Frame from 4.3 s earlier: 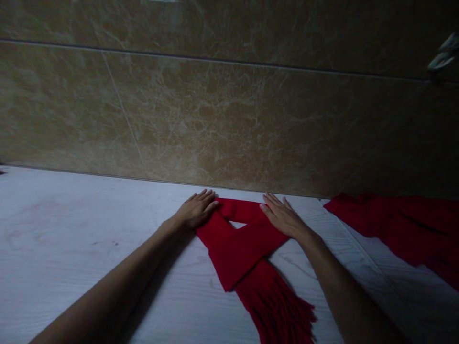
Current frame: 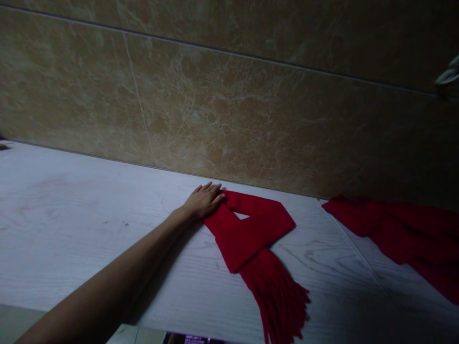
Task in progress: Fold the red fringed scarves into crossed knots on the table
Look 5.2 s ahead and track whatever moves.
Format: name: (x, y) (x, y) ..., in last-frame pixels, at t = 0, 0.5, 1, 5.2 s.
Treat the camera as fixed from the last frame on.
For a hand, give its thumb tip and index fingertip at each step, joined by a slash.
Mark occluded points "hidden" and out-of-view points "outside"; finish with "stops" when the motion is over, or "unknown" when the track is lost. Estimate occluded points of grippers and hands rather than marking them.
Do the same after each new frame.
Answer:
red fringed scarf folded in a crossed knot: (247, 239) (247, 239) (244, 240) (237, 232)
long red fringed scarf: (399, 232) (399, 232) (399, 232) (87, 199)
left hand: (224, 197)/(221, 187) (222, 195)/(220, 185) (210, 187)/(201, 194) (117, 218)/(123, 185)

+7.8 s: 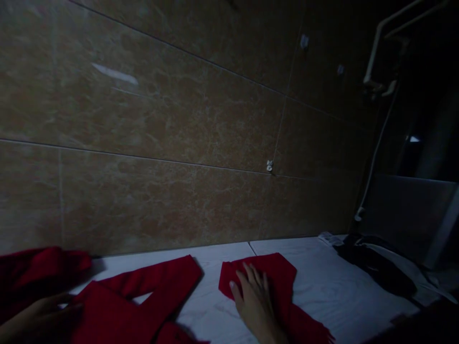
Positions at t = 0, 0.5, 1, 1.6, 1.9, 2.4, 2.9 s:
red fringed scarf folded in a crossed knot: hidden (134, 317) (205, 332) (272, 301) (269, 301) (268, 304) (268, 305)
right hand: (230, 284)/(230, 272) (180, 263)/(183, 265) (252, 255)/(250, 253) (278, 246)/(284, 252) (281, 256)/(281, 262) (278, 249)/(282, 256) (282, 261)/(283, 264)

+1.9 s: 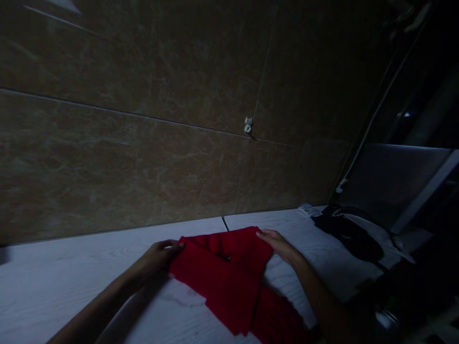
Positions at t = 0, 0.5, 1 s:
left hand: (188, 246)/(184, 253) (188, 244)/(183, 248) (186, 253)/(178, 268)

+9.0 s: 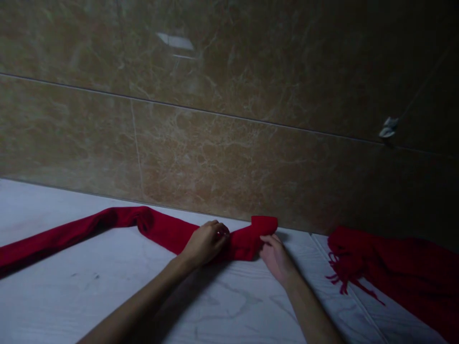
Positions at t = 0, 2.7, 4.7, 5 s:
long red fringed scarf: (179, 235) (196, 253) (216, 258) (227, 264)
left hand: (226, 237)/(229, 238) (232, 241)/(232, 241) (242, 245)/(239, 250) (246, 244)/(242, 249)
right hand: (259, 238)/(263, 237) (232, 240)/(236, 258) (244, 240)/(240, 239) (261, 232)/(249, 234)

